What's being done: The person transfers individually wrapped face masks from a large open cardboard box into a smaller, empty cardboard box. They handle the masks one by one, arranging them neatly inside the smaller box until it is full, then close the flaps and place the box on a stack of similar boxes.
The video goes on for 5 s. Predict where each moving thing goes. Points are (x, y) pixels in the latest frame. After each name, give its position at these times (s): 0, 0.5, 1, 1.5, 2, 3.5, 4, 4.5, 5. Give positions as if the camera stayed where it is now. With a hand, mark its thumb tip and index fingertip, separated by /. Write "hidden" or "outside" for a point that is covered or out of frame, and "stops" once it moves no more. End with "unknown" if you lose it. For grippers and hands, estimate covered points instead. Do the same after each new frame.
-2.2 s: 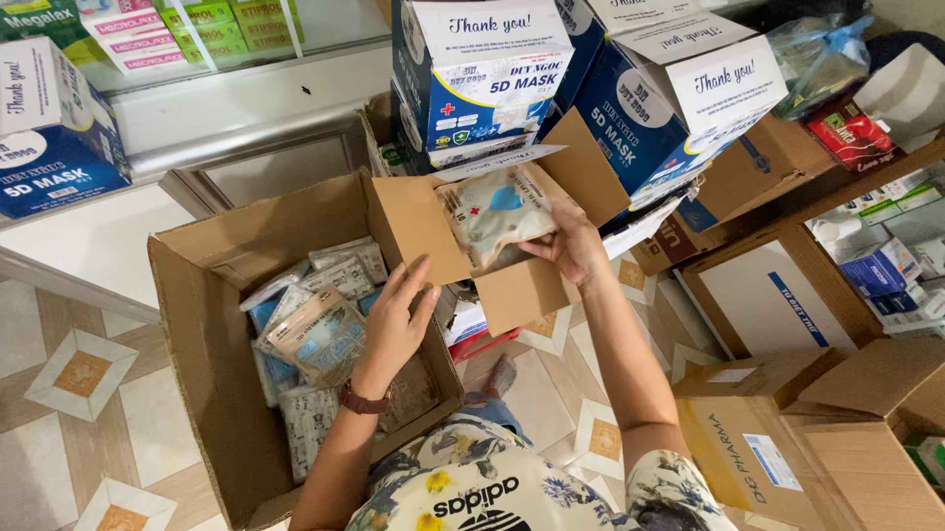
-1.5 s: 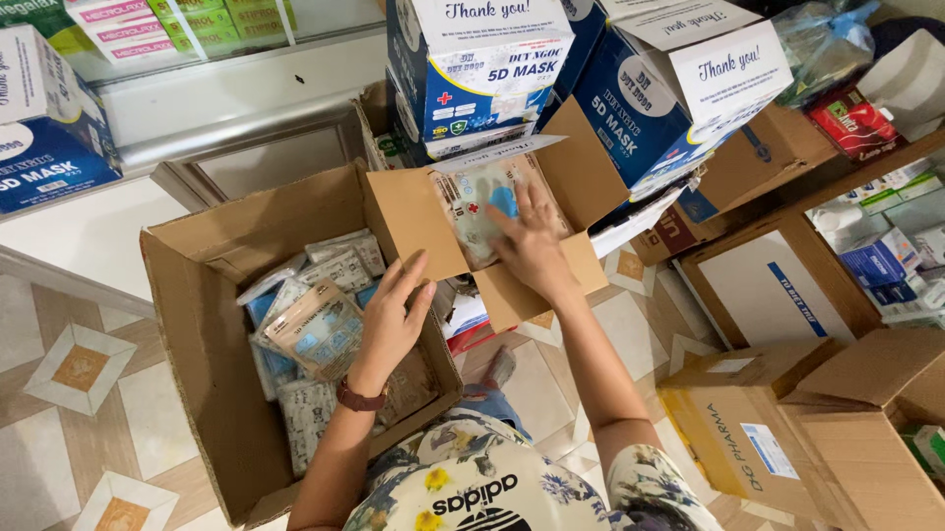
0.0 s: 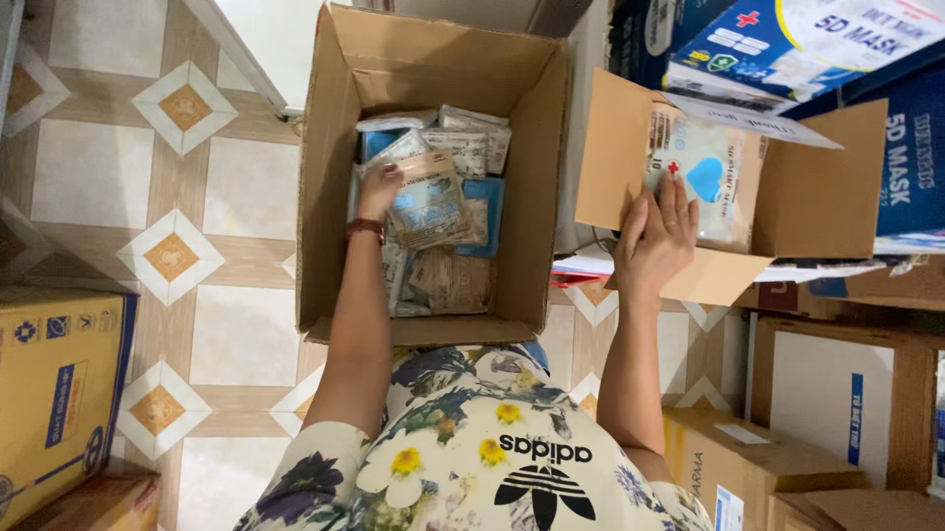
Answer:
beige 5D Smart Mask pack: (427, 199) (424, 193) (446, 147) (488, 128) (633, 251) (737, 185) (730, 184) (722, 181) (723, 177)
left hand: (403, 167)/(397, 158) (412, 207)/(390, 207) (422, 164)/(412, 161) (421, 151)/(420, 131) (512, 204)/(520, 187) (586, 222)/(584, 200) (583, 221)/(582, 200) (584, 226)/(587, 194) (585, 228)/(592, 197)
right hand: (645, 200)/(646, 185) (648, 206)/(649, 190) (636, 205)/(637, 188) (636, 200)/(643, 180) (594, 280)/(595, 262) (682, 233)/(699, 192) (626, 206)/(662, 164) (685, 192)/(711, 165) (761, 206)/(772, 183)

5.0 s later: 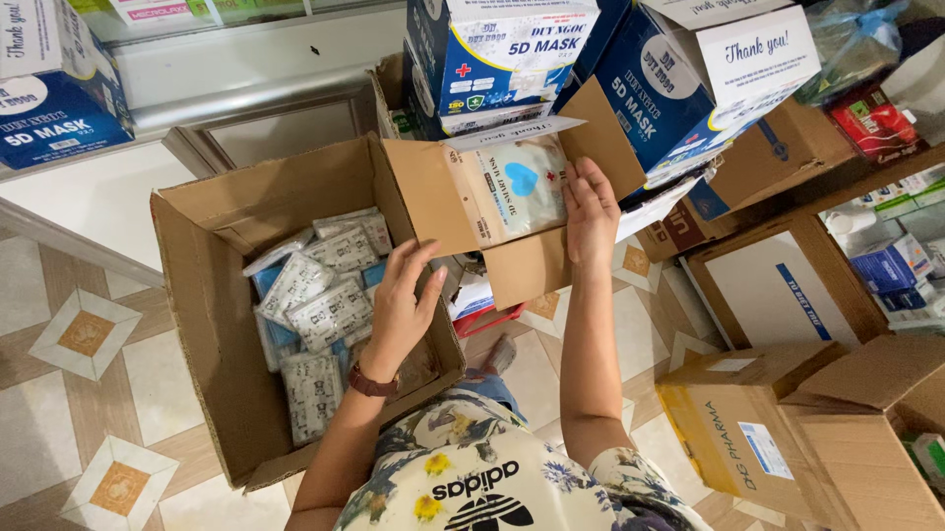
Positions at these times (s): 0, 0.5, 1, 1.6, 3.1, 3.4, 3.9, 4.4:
left hand: (441, 271)/(435, 245) (440, 268)/(434, 242) (380, 248)/(376, 229) (280, 278)/(274, 271) (464, 141)/(457, 133) (436, 109)/(404, 110) (472, 151)/(466, 130) (485, 189)/(444, 125)
right hand: (584, 183)/(585, 161) (596, 185)/(594, 161) (515, 225)/(512, 211) (494, 237)/(488, 221) (620, 226)/(610, 233) (570, 239)/(575, 218) (558, 226)/(563, 203) (608, 252)/(619, 230)

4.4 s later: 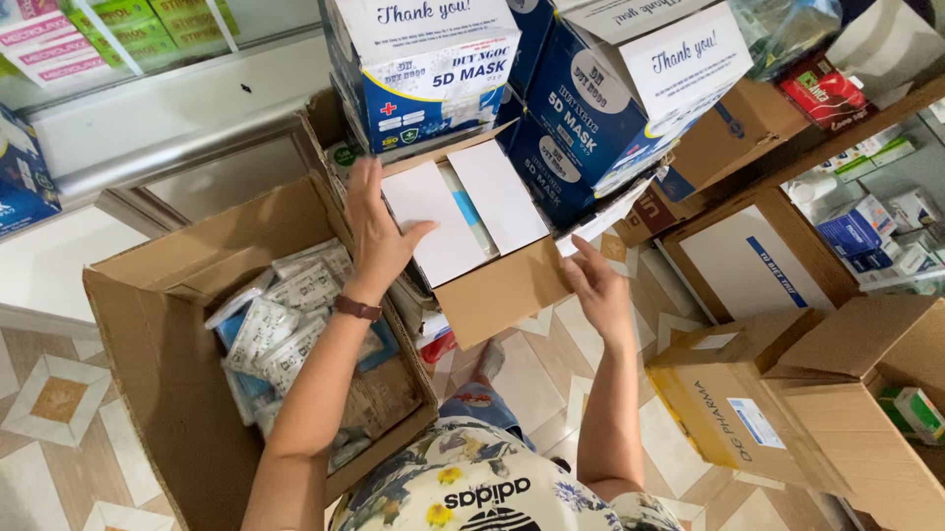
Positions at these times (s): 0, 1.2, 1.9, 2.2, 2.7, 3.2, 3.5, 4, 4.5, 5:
blue and white 5D Mask box: (465, 218) (457, 214) (447, 220) (453, 220) (465, 219) (423, 219) stops
blue and white 5D Mask box: (22, 174) (22, 174) (22, 174) (22, 174) (22, 174) (22, 174) (22, 174) outside outside outside
left hand: (435, 226)/(380, 172) (431, 224)/(419, 217) (457, 266)/(419, 219) (464, 270)/(417, 226) (303, 317)/(291, 299) (91, 398)/(65, 387) outside outside outside outside
right hand: (570, 266)/(578, 240) (481, 207)/(495, 180) (484, 207)/(495, 180) (484, 202)/(495, 182) (501, 197)/(505, 181) (508, 205)/(509, 191) (253, 303)/(233, 290) outside outside (137, 333)/(157, 291)

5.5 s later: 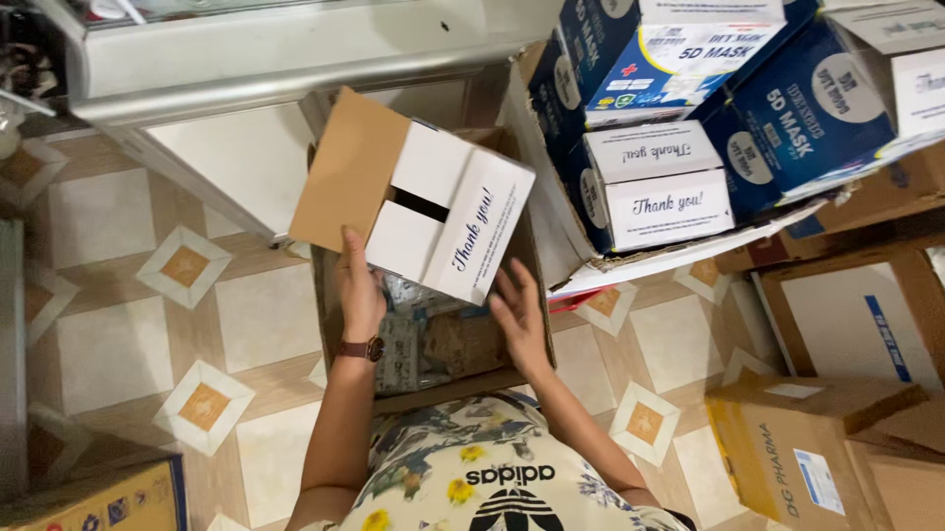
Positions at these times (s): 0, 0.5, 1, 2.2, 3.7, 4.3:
blue and white 5D Mask box: (428, 207) (445, 255) (445, 227) (461, 276) (409, 221) (430, 189)
left hand: (348, 236)/(363, 221) (361, 255)/(371, 242) (343, 202)/(367, 209) (409, 192)/(387, 164) (304, 145)/(321, 121) (291, 152)/(295, 129)
right hand: (494, 300)/(514, 263) (478, 298)/(477, 283) (531, 285)/(567, 235) (569, 315)/(566, 299) (524, 313)/(518, 289) (505, 277)/(507, 255)

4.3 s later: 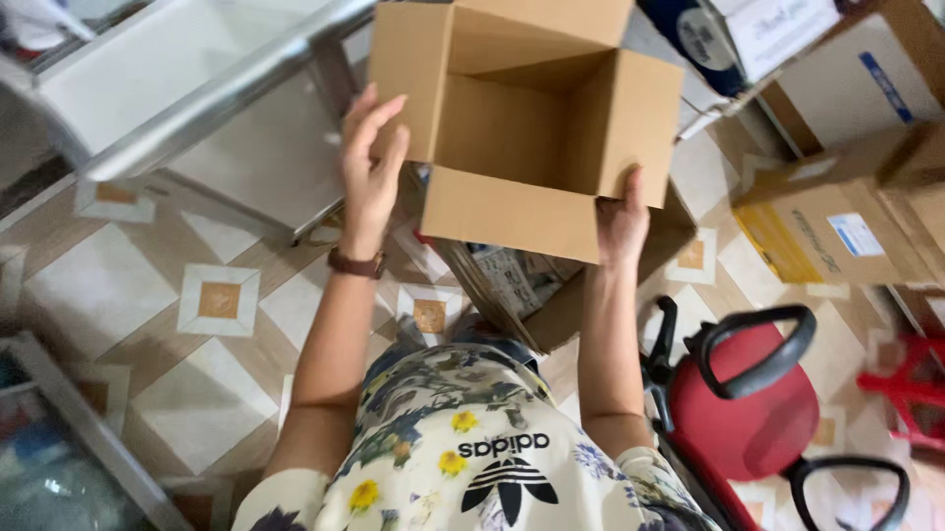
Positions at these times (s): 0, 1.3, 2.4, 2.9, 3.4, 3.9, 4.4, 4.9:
blue and white 5D Mask box: (524, 118) (548, 121) (432, 71) (418, 42) (429, 49) (430, 52) (415, 49) (383, 54)
white printed mask packet: hidden hidden hidden hidden hidden (557, 198) (634, 70) (456, 52)
left hand: (404, 133)/(397, 104) (390, 75)/(394, 49) (392, 155)/(346, 68) (380, 142)/(365, 105) (390, 142)/(377, 116) (389, 150)/(378, 128) (382, 147)/(367, 127) (364, 149)/(345, 125)
right hand: (642, 178)/(620, 156) (641, 206)/(623, 188) (565, 126)/(545, 112) (547, 171)/(532, 158) (486, 212)/(507, 219) (566, 207)/(570, 205) (622, 127)/(647, 112) (475, 58)/(497, 9)

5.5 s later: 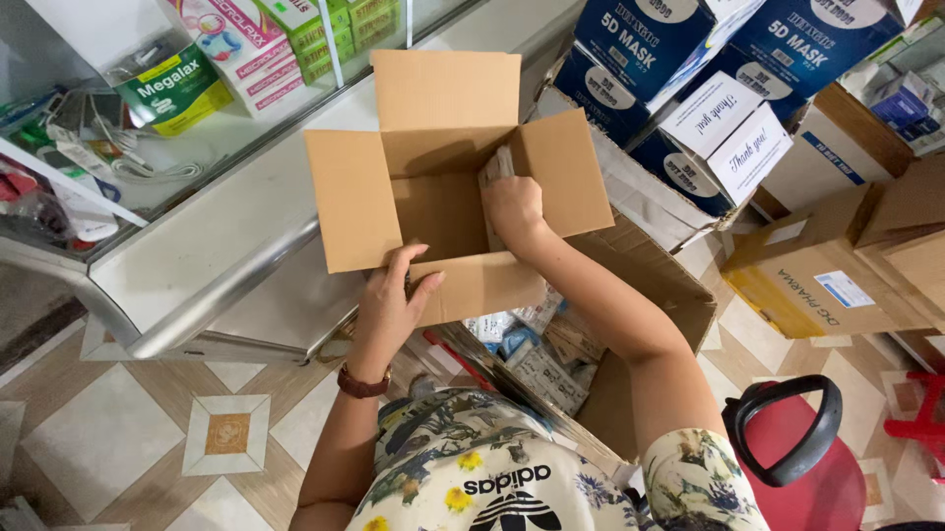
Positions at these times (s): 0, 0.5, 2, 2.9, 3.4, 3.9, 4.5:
white printed mask packet: (498, 189) (503, 167) stops
white printed mask packet: (489, 324) (489, 324) (483, 323) (505, 164) (493, 182) (482, 188) (482, 193)
left hand: (440, 275)/(420, 247) (430, 268)/(410, 243) (431, 265)/(414, 243) (439, 271)/(380, 216) (409, 246)/(392, 200) (383, 234)/(387, 197) (377, 241)/(380, 200)
right hand: (499, 202)/(497, 200) (588, 242)/(567, 234) (490, 289)/(492, 296) (531, 171)/(518, 144) (511, 173)/(506, 139) (486, 181)/(492, 142) (500, 190)/(486, 168)

